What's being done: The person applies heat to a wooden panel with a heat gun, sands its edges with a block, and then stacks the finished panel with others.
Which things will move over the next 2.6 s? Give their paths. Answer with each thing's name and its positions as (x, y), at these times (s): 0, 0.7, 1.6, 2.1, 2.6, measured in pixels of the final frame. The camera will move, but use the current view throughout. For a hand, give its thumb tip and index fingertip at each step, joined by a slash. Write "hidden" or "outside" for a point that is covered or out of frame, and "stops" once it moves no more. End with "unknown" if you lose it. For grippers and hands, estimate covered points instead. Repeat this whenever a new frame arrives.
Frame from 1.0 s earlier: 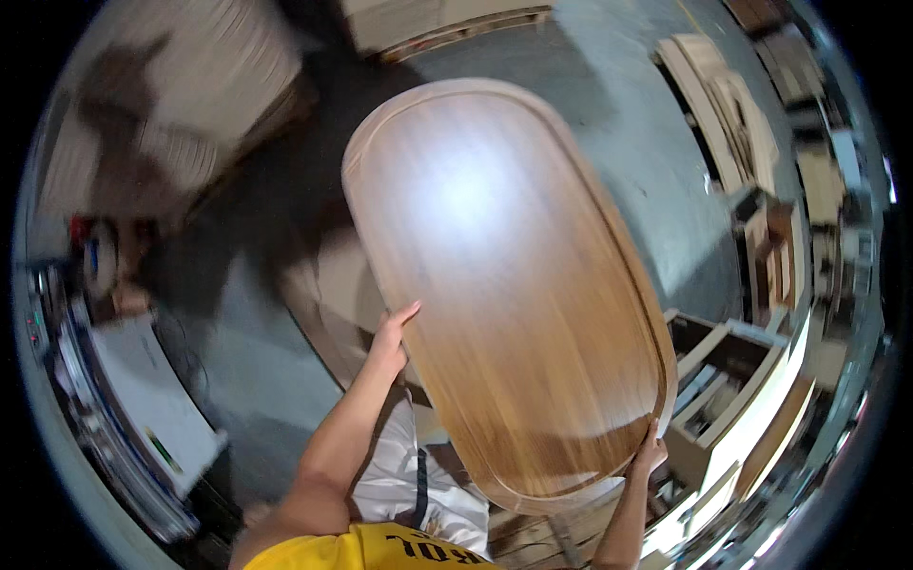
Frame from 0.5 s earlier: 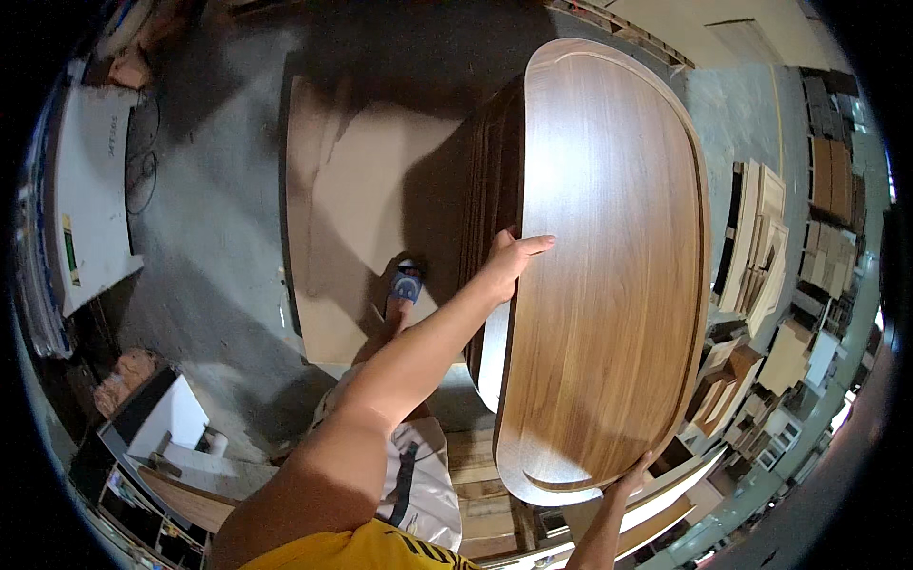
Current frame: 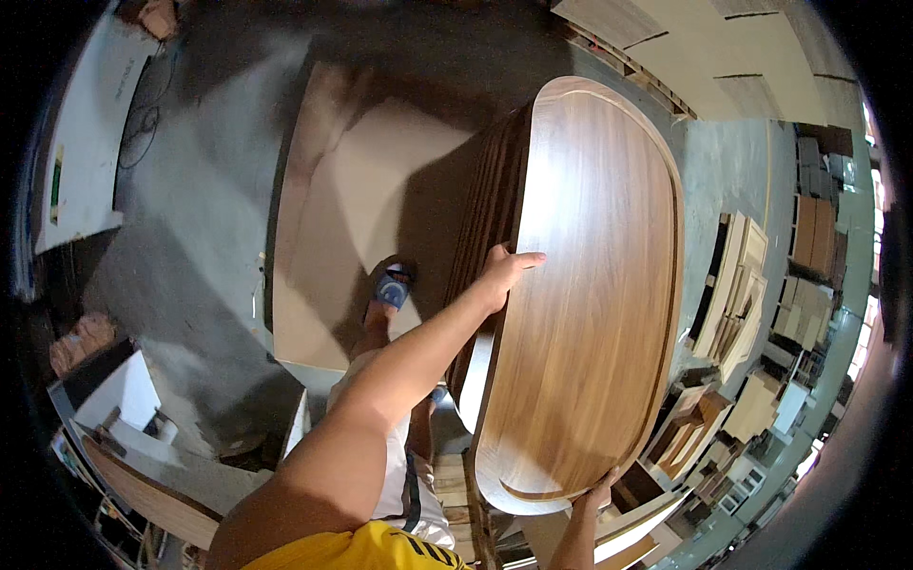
oval wooden panel: (588, 292) (565, 286) (560, 290) (555, 311) (531, 339)
left hand: (544, 255)/(516, 252) (485, 372)/(469, 353) (477, 378)/(457, 354) (467, 376)/(458, 368) (451, 382)/(444, 367)
right hand: (619, 466)/(605, 465) (575, 419)/(572, 419) (570, 415)/(567, 417) (567, 413)/(566, 413) (551, 413)/(553, 413)

